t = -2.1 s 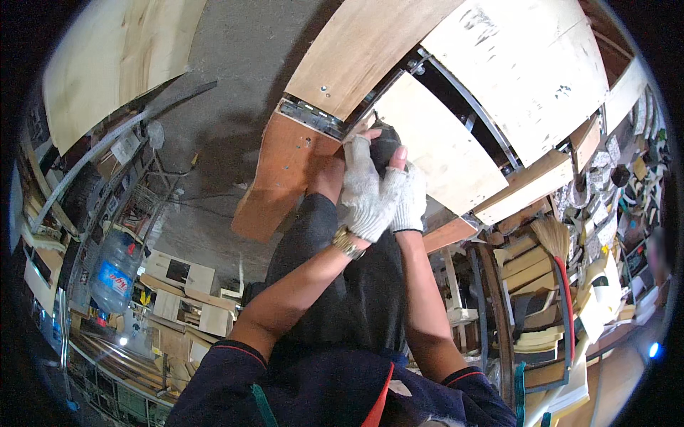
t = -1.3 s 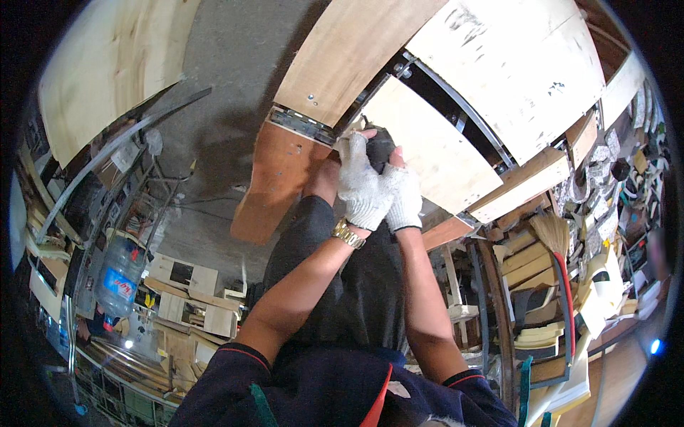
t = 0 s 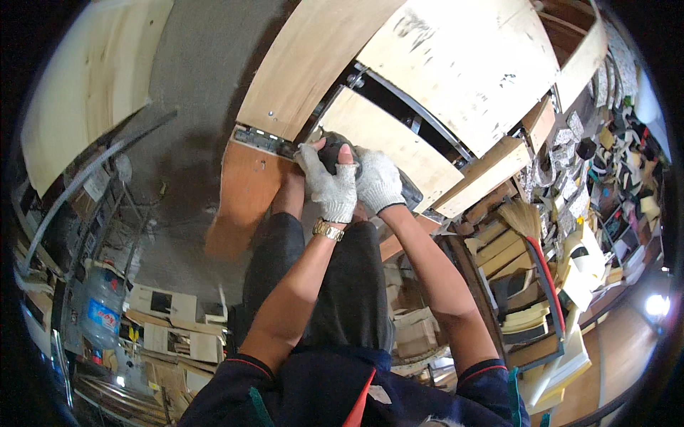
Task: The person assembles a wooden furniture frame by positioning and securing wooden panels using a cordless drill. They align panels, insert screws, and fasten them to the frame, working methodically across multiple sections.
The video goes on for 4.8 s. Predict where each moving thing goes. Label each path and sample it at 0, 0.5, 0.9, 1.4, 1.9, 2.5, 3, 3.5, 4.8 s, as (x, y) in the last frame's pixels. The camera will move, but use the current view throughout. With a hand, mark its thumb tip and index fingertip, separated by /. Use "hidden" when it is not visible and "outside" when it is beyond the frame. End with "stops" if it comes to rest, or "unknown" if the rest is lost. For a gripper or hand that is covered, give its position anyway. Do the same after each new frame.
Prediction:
black cordless drill: (340, 155) (342, 172) (394, 204) (392, 280) (363, 301) (399, 285) (425, 271) (482, 275) (612, 94)
left hand: (347, 149)/(319, 144) (303, 132)/(296, 128) (361, 159)/(350, 142) (225, 234)/(205, 226) (227, 195)/(220, 190) (292, 176)/(283, 173) (329, 239)/(299, 214) (401, 266)/(373, 254) (495, 267)/(486, 261)
right hand: (343, 164)/(355, 162) (324, 164)/(326, 161) (381, 203)/(386, 190) (386, 275)/(388, 276) (357, 293)/(353, 291) (375, 288)/(372, 287) (422, 264)/(418, 262) (476, 273)/(480, 273) (597, 81)/(596, 77)

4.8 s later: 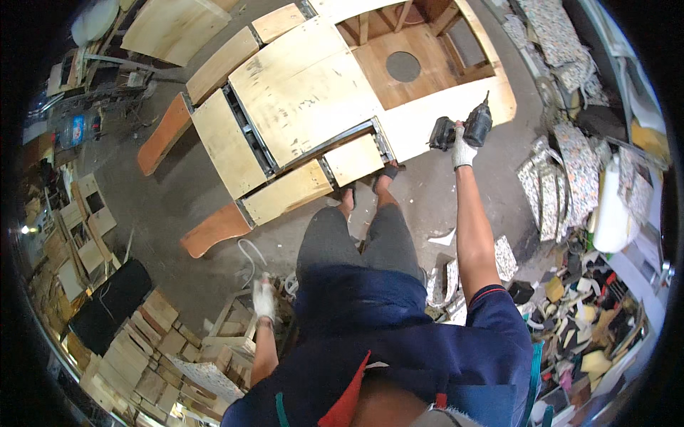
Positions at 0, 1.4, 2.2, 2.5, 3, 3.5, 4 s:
large pale plywood panel with dark marks: (305, 91) (310, 111) (305, 118) (301, 116) (305, 107) (304, 99) (302, 94)
left hand: (266, 280)/(268, 278) (273, 155)/(274, 156) (266, 166)/(262, 162) (259, 163)/(257, 160) (256, 163)/(255, 160) (252, 151)/(250, 150) (249, 153)/(248, 150)
right hand: (457, 122)/(462, 123) (393, 99)/(400, 92) (375, 107)/(375, 105) (378, 111)/(373, 105) (378, 116)/(372, 105) (373, 124)/(370, 109) (373, 128)/(371, 112)

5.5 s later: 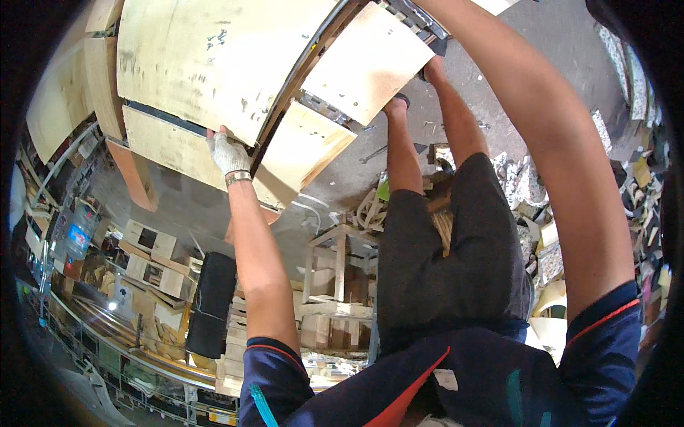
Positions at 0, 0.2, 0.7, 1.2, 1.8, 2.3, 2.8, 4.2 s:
large pale plywood panel with dark marks: (214, 48) (212, 49) (220, 51) (225, 24) (245, 23) (255, 38) (273, 38) (279, 23)
left hand: (222, 129)/(207, 125) (221, 130)/(206, 125) (226, 128)/(212, 125) (254, 123)/(224, 129) (273, 141)/(242, 129) (266, 152)/(240, 136) (264, 139)/(237, 131) (212, 104)/(214, 121)

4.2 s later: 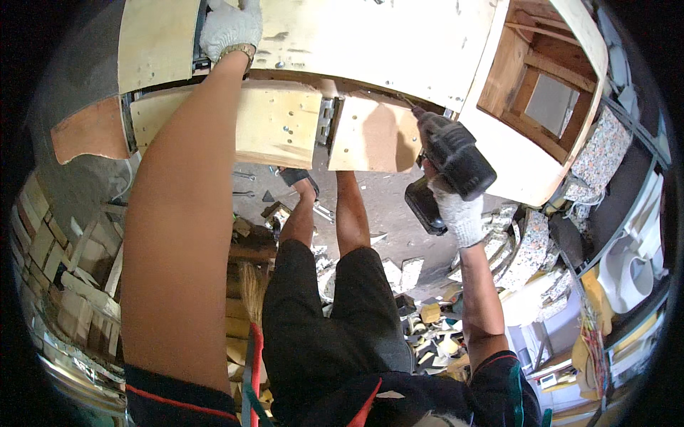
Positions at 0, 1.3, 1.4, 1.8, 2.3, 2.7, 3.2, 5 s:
black cordless drill: (451, 160) (439, 157) (439, 156) (439, 150) (442, 154) (442, 154) (434, 156) (423, 156)
left hand: outside/(217, 1) outside outside/(217, 0) outside/(219, 6) outside/(218, 8) outside/(224, 15) stops
right hand: (428, 176)/(432, 161) (413, 165)/(426, 152) (415, 162)/(429, 150) (415, 155)/(433, 145) (417, 162)/(436, 148) (413, 159)/(432, 146) stops

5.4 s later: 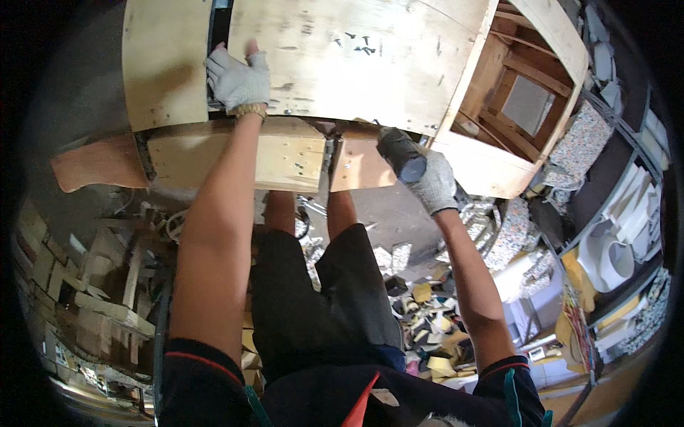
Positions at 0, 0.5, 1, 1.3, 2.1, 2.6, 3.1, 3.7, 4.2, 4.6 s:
black cordless drill: (402, 156) (409, 172) (449, 169) (447, 168) (450, 164) (454, 170) (458, 168) (458, 169) (452, 159) (446, 183)
left hand: (257, 40)/(224, 46) (343, 64)/(343, 51) (408, 162)/(412, 144) (405, 163)/(410, 147) (428, 155)/(418, 133) (482, 185)/(474, 166) (483, 181)/(475, 164) (481, 174)/(471, 158) (472, 156)/(459, 139) (328, 40)/(331, 29)
right hand: (399, 166)/(407, 153) (408, 182)/(416, 167) (431, 174)/(437, 169) (430, 174)/(436, 168) (435, 171)/(439, 165) (478, 176)/(449, 162) (476, 174)/(449, 162) (470, 165)/(448, 163) (441, 167)/(447, 153) (427, 191)/(431, 179)

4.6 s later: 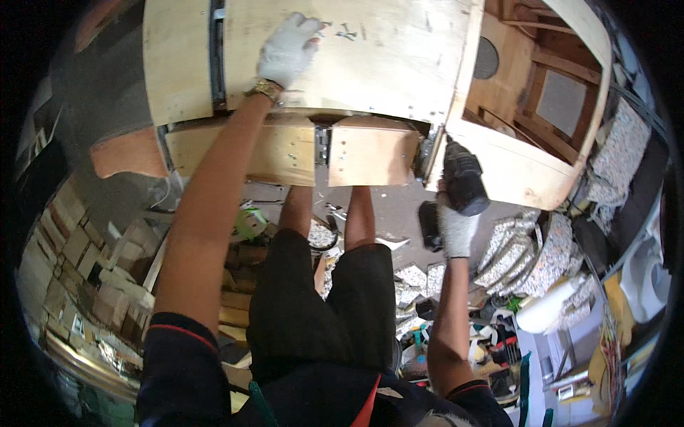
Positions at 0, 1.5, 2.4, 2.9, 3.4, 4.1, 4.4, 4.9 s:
black cordless drill: (463, 181) (341, 165) (331, 144) (316, 136) (307, 131) (302, 134) (320, 138) (312, 160)
left hand: (318, 36)/(320, 26) (283, 127)/(289, 118) (284, 134)/(292, 120) (315, 138)/(296, 130) (314, 130)/(297, 123) (305, 126)/(294, 125) (258, 131)/(265, 120) (244, 117)/(243, 114)
right hand: (441, 191)/(445, 177) (317, 187)/(334, 172) (315, 162)/(333, 159) (357, 134)/(331, 149) (328, 129)/(335, 155) (302, 135)/(329, 142) (313, 153)/(328, 135) (290, 197)/(310, 166)

